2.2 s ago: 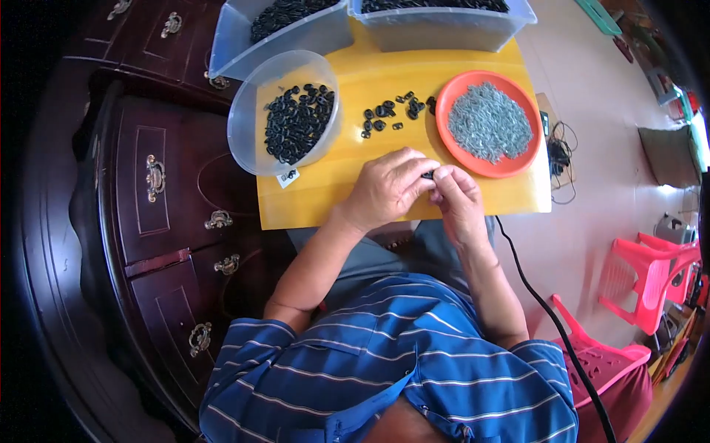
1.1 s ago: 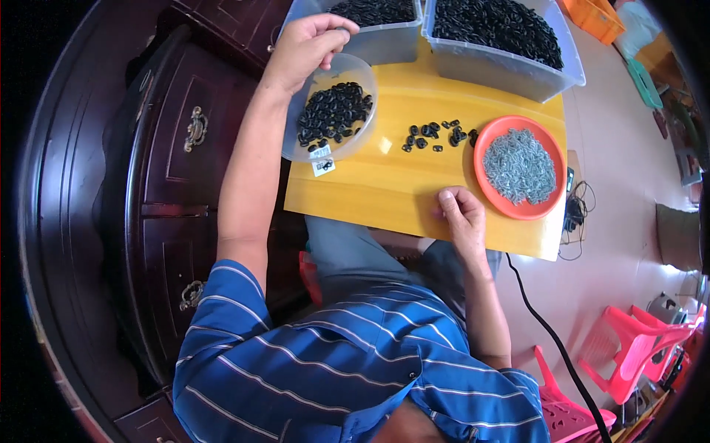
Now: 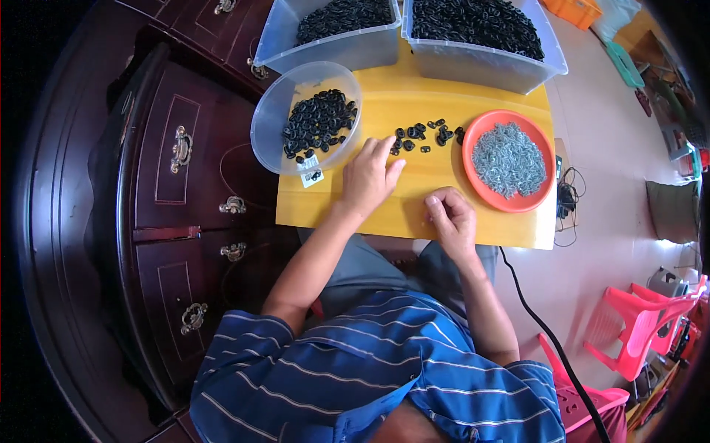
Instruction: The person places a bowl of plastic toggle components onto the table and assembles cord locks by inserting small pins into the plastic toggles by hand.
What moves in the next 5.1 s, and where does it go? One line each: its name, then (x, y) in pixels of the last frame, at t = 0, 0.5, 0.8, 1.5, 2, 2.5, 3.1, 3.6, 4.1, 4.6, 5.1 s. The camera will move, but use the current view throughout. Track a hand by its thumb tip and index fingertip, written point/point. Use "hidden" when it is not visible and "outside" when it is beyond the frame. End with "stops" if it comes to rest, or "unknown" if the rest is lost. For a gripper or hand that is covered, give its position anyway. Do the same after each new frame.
black plastic toggle plunger: (395, 152) hidden hidden hidden hidden (436, 212) (476, 221) (473, 216) (469, 215) stops
left hand: (401, 163)/(392, 138) (399, 156)/(393, 153) (399, 162)/(392, 159) (425, 197)/(425, 197) (417, 192)/(419, 187) (433, 187)/(433, 183) (474, 190)/(478, 176) (481, 185)/(478, 178) (483, 177)/(479, 176) (485, 182)/(481, 179) (487, 176)/(483, 174)
right hand: (430, 200)/(430, 206) (429, 199)/(429, 204) (428, 193)/(427, 197) (431, 194)/(429, 192) (423, 202)/(424, 198) (444, 211)/(441, 212) (477, 223)/(475, 214) (471, 218)/(470, 220) (467, 219)/(464, 216) (467, 219)/(463, 215) (470, 215)/(465, 208)

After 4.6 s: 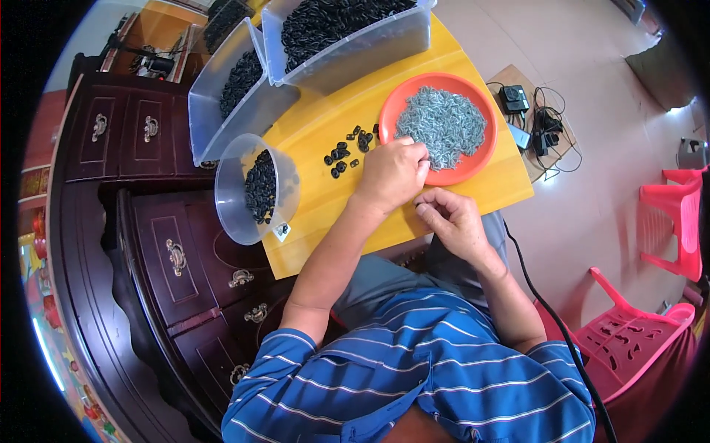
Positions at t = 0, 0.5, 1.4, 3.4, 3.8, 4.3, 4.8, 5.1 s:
small silver metal pin: hidden hidden (425, 173) (389, 221) (391, 212) (393, 214) (385, 220) (389, 215)
left hand: (425, 162)/(421, 162) (420, 158)/(416, 157) (419, 174)/(416, 173) (382, 227)/(381, 224) (382, 219)/(383, 217) (383, 220)/(381, 220) (375, 219)/(375, 217) (385, 220)/(385, 218)
right hand: (422, 209)/(419, 206) (424, 203)/(418, 198) (434, 175)/(427, 175) (397, 215)/(397, 222) (400, 215)/(396, 213) (400, 217)/(399, 215) (404, 210)/(402, 210) (403, 209)/(400, 201)

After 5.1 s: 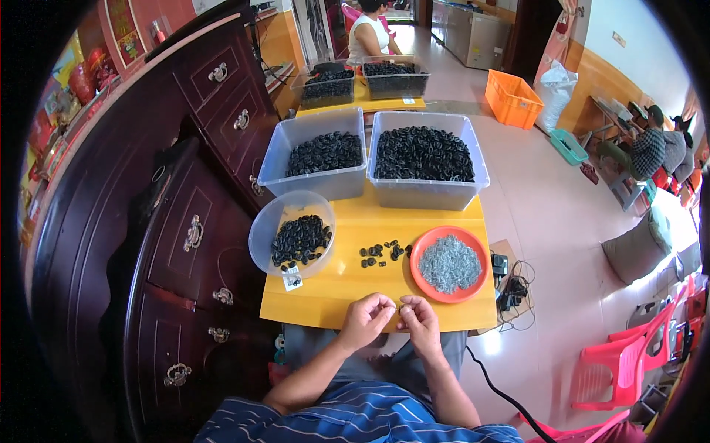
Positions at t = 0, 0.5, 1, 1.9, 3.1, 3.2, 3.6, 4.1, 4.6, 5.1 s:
black plastic toggle plunger: hidden (401, 306) (401, 311) (385, 309) (399, 307) stops
left hand: (392, 309)/(392, 308) (387, 306)/(386, 305) (392, 310)/(392, 310) (376, 308)/(375, 311) (391, 306)/(391, 305) (392, 306)/(392, 305) (391, 307)/(390, 306) (389, 306)/(390, 306) (390, 307)/(388, 306) (383, 300)/(383, 296)
right hand: (405, 308)/(403, 302) (404, 309)/(402, 303) (404, 313)/(403, 308) (387, 312)/(386, 308) (401, 309)/(401, 305) stops

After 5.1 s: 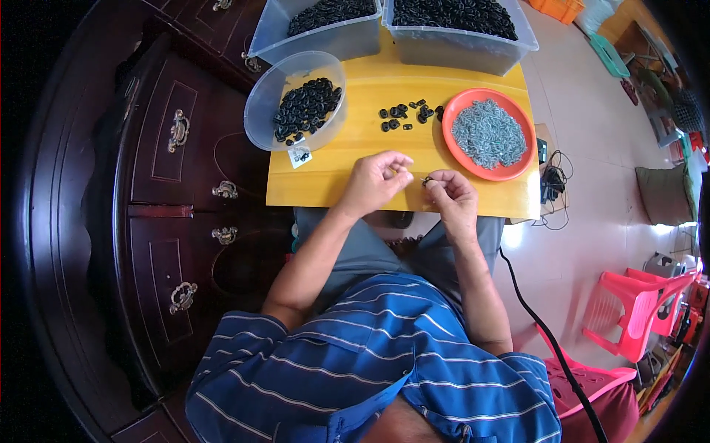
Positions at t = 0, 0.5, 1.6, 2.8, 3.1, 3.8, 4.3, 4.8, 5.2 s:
black plastic toggle plunger: (427, 181) (427, 180) (441, 163) (433, 170) (428, 172) (416, 178) stops
black plastic toggle housing: (385, 126) (384, 126) (428, 189) (394, 175) (394, 175) (395, 174) (400, 176) (400, 179) (403, 182)
left hand: (409, 173)/(409, 168) (385, 134)/(383, 122) (425, 189)/(430, 182) (403, 187)/(404, 165) (395, 171)/(402, 170) (400, 183)/(403, 166) (401, 186)/(408, 168) stops
right hand: (430, 183)/(431, 178) (430, 182)/(431, 178) (446, 165)/(447, 159) (438, 171)/(439, 166) (433, 173)/(434, 167) (420, 181)/(420, 173) stops

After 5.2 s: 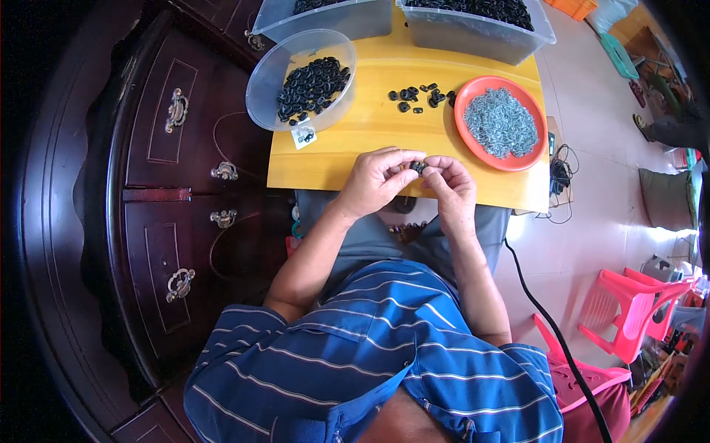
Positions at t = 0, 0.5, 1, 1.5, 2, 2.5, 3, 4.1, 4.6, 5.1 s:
black plastic toggle plunger: (424, 167) (421, 165) (411, 167) (420, 164) (420, 166) (420, 163) (422, 152) hidden hidden hidden
black plastic toggle housing: (416, 167) (416, 165) (409, 166) (417, 164) (417, 166) (417, 162) (418, 152) hidden hidden hidden
black oval toggle piece: (403, 106) (403, 106) (403, 106) (403, 106) (403, 106) (403, 106) (403, 106) (403, 106) (398, 100) (388, 126)
left hand: (411, 175)/(421, 157) (414, 173)/(422, 158) (418, 184)/(425, 153) (420, 171)/(425, 151) (420, 175)/(426, 157) (423, 173)/(424, 153) (419, 158)/(422, 145) (405, 114)/(407, 96) (403, 110)/(401, 99) (398, 139)/(396, 134)
right hand: (427, 170)/(427, 161) (425, 170)/(423, 163) (420, 165)/(411, 166) (429, 163)/(423, 165) (430, 164)/(424, 167) (430, 161)/(426, 162) (432, 150)/(428, 155) (415, 168)/(411, 168) (415, 166)/(411, 167) (419, 164)/(414, 162)

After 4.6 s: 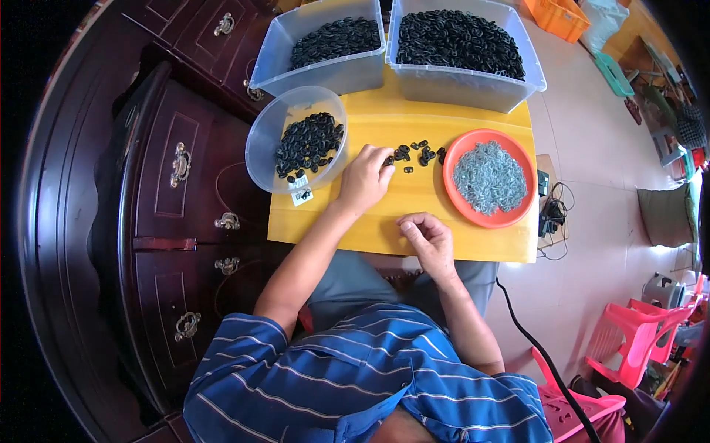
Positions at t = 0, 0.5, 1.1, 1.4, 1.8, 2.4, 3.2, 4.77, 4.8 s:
black oval toggle piece: (388, 162) (378, 190) stops
left hand: (394, 168)/(393, 157) (389, 198)/(387, 194) (394, 207)/(392, 188) (390, 259)/(386, 241) (385, 254)/(382, 252) (414, 244)/(417, 240) (479, 228)/(486, 210) (462, 239)/(466, 228) (463, 240)/(467, 230)
right hand: (405, 226)/(401, 226) (409, 224)/(404, 221) (412, 220)/(408, 220) (411, 222)/(407, 220) (409, 223)/(405, 222) (427, 240)/(422, 240) (482, 256)/(480, 250) (482, 243)/(481, 236) (483, 243)/(481, 236)

